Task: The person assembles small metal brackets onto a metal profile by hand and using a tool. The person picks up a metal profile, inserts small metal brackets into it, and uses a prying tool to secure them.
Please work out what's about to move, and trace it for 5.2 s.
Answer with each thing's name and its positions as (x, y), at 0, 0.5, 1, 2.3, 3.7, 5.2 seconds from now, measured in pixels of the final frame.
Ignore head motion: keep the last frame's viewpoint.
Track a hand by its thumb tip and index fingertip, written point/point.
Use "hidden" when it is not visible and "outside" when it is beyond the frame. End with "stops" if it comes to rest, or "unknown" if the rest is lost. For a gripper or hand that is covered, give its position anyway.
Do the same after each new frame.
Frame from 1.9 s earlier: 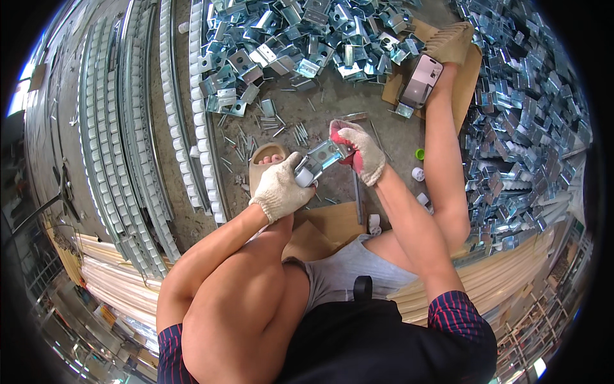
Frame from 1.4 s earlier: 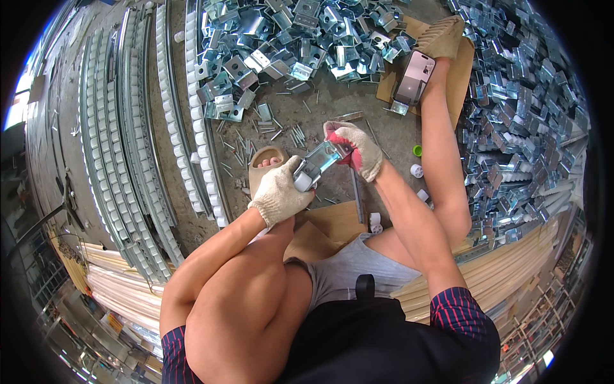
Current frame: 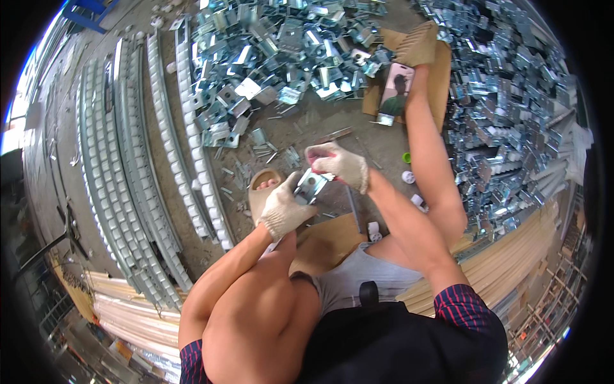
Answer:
metal roller track rail: (299, 200) (266, 241) (286, 188) (289, 193) (263, 209) hidden
shiny metal bracket: (313, 182) (308, 168) (303, 166) (301, 178) hidden hidden
metal-handled hammer: (349, 192) (339, 158) (368, 145) (356, 157) hidden (333, 171)
left hand: (315, 208)/(305, 180) (309, 199)/(293, 175) (305, 193)/(287, 171) (307, 200)/(285, 171) (215, 243)/(207, 227) (237, 206)/(235, 181)
right hand: (310, 164)/(312, 169) (338, 184)/(355, 175) (383, 169)/(376, 143) (367, 183)/(356, 163) (309, 217)/(288, 194) (471, 1)/outside

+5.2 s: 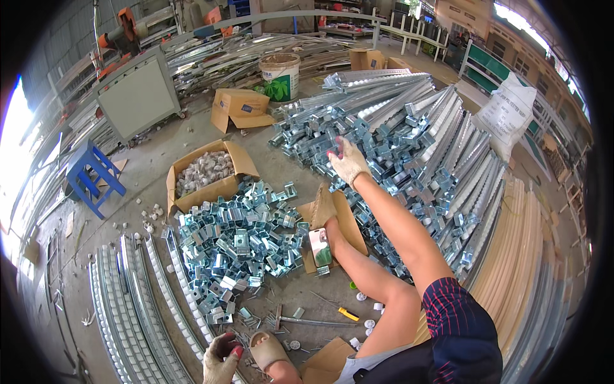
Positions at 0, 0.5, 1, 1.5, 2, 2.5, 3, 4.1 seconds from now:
metal roller track rail: hidden hidden (168, 352) (168, 352) (168, 352) (168, 359) (210, 352) (270, 367)
left hand: (239, 349)/(234, 336) (236, 350)/(228, 340) (226, 368)/(212, 365) (208, 347)/(197, 353) (212, 368)/(194, 371) outside outside (288, 329)/(271, 329)
right hand: (328, 156)/(337, 141) (321, 230)/(320, 221) (343, 269)/(339, 261) (339, 312)/(334, 305) (330, 325)/(324, 320) (326, 331)/(321, 325) (272, 330)/(270, 322) (339, 312)/(342, 302)

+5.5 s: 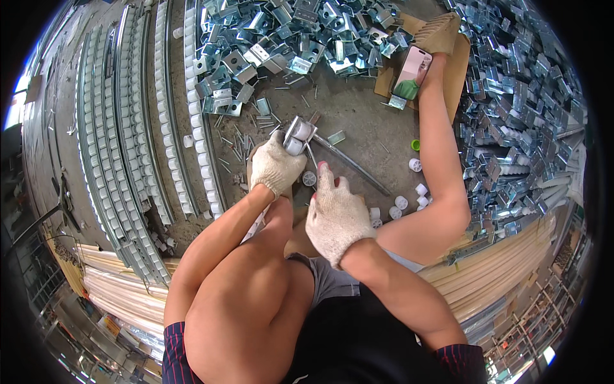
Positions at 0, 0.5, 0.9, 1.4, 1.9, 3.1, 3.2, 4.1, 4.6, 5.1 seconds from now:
metal-handled hammer: (343, 158) (343, 158) (343, 158) (343, 158) (343, 158) (343, 158) (343, 158) (343, 158) (329, 145) (326, 144)
metal roller track rail: (259, 221) (261, 217) (261, 222) (257, 225) (260, 224) (257, 222) (256, 217) (257, 219) (256, 215) (243, 222)
yellow-handled screwdriver: (316, 169) (300, 193) (340, 207) (336, 190) (336, 187) (365, 157) (366, 154) (362, 159) stops
white plastic roller: (302, 131) (302, 130) (303, 132) (302, 131) (301, 132) (284, 118) stops
left hand: (300, 154)/(288, 141) (302, 155)/(287, 137) (303, 150)/(288, 138) (304, 152)/(288, 141) (303, 152)/(286, 139) (302, 146)/(288, 137) (298, 149)/(288, 136) (290, 157)/(284, 127) (302, 164)/(287, 139) (283, 171)/(266, 160)
right hand: (318, 201)/(328, 170) (289, 204)/(305, 177) (345, 212)/(334, 193) (338, 191)/(326, 183) (334, 183)/(326, 188) (363, 167)/(370, 147) (363, 164)/(370, 146) (296, 138)/(294, 140) (342, 153)/(343, 139) (342, 169)/(343, 162)

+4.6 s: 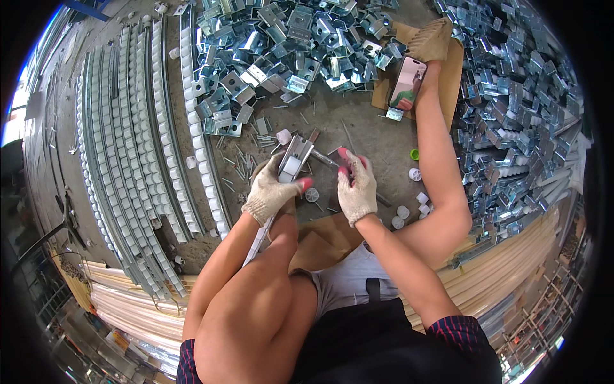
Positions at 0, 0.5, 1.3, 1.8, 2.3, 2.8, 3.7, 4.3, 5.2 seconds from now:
metal roller track rail: (262, 233) (250, 241) (254, 216) (248, 218) (254, 204) (236, 210) (232, 202) stops
white plastic roller: hidden hidden (403, 211) (390, 200) (374, 188) (369, 186) (302, 180) (305, 170) (308, 181)
left hand: (304, 182)/(288, 157) (286, 189)/(268, 178) (235, 178)/(248, 174) (257, 193)/(246, 183) (265, 221)/(244, 215) (252, 211)/(229, 219) (306, 195)/(305, 175) (311, 183)/(308, 164) (315, 196)/(307, 174)
right hand: (342, 168)/(342, 155) (343, 183)/(343, 176) (408, 177)/(411, 172) (398, 205)/(404, 189) (371, 187)/(376, 176) (364, 184)/(369, 174) (383, 164)/(388, 155) (327, 186)/(324, 171) (324, 195)/(326, 170)

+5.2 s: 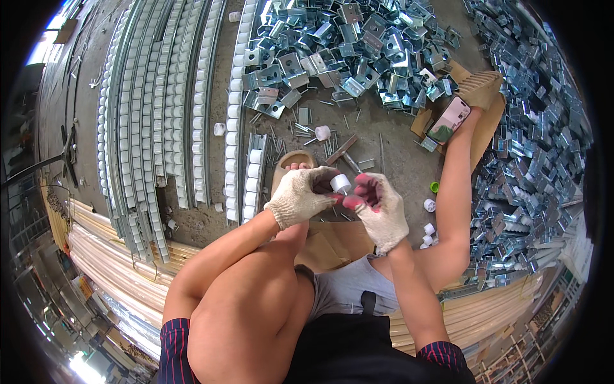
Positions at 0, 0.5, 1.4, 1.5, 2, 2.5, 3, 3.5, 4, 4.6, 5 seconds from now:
metal roller track rail: (252, 182) (252, 182) (255, 209) (255, 213) (261, 230) (318, 177) stops
white plastic roller: (340, 183) (337, 188) (344, 186) (338, 185) (308, 158) (325, 171) stops
left hand: (339, 200)/(337, 176) (331, 204)/(333, 180) (274, 162)/(253, 153) (279, 165)/(257, 155) (315, 174)/(303, 157) (326, 189)/(315, 170) (328, 192)/(319, 172) (333, 189)/(316, 165) (330, 185)/(321, 156) (331, 184)/(319, 153) (331, 185)/(319, 149)
right hand: (350, 201)/(359, 177) (348, 200)/(339, 174) (351, 193)/(348, 171) (350, 192)/(342, 170) (325, 156)/(309, 144) (341, 172)/(325, 158) (343, 169)/(326, 160) (337, 169)/(324, 157) (345, 175)/(329, 158) (343, 173)/(339, 158) (343, 176)/(339, 164)

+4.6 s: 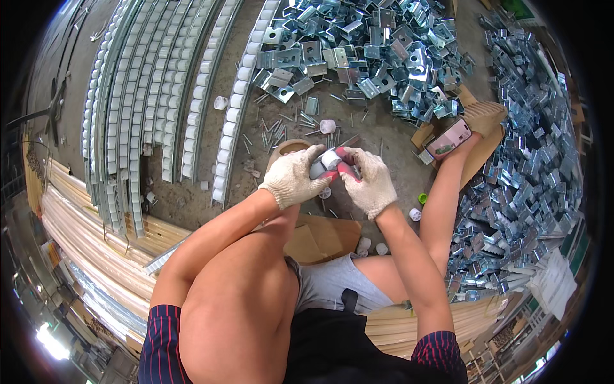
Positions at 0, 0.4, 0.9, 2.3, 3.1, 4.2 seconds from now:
yellow-handled screwdriver: (365, 206) (365, 206) (365, 206) (365, 206) (376, 193) (372, 219)
right hand: (344, 170)/(342, 155) (343, 173)/(342, 160) (343, 173)/(337, 154) (346, 171)/(334, 154) (371, 199)/(384, 192) (363, 234)/(366, 208)

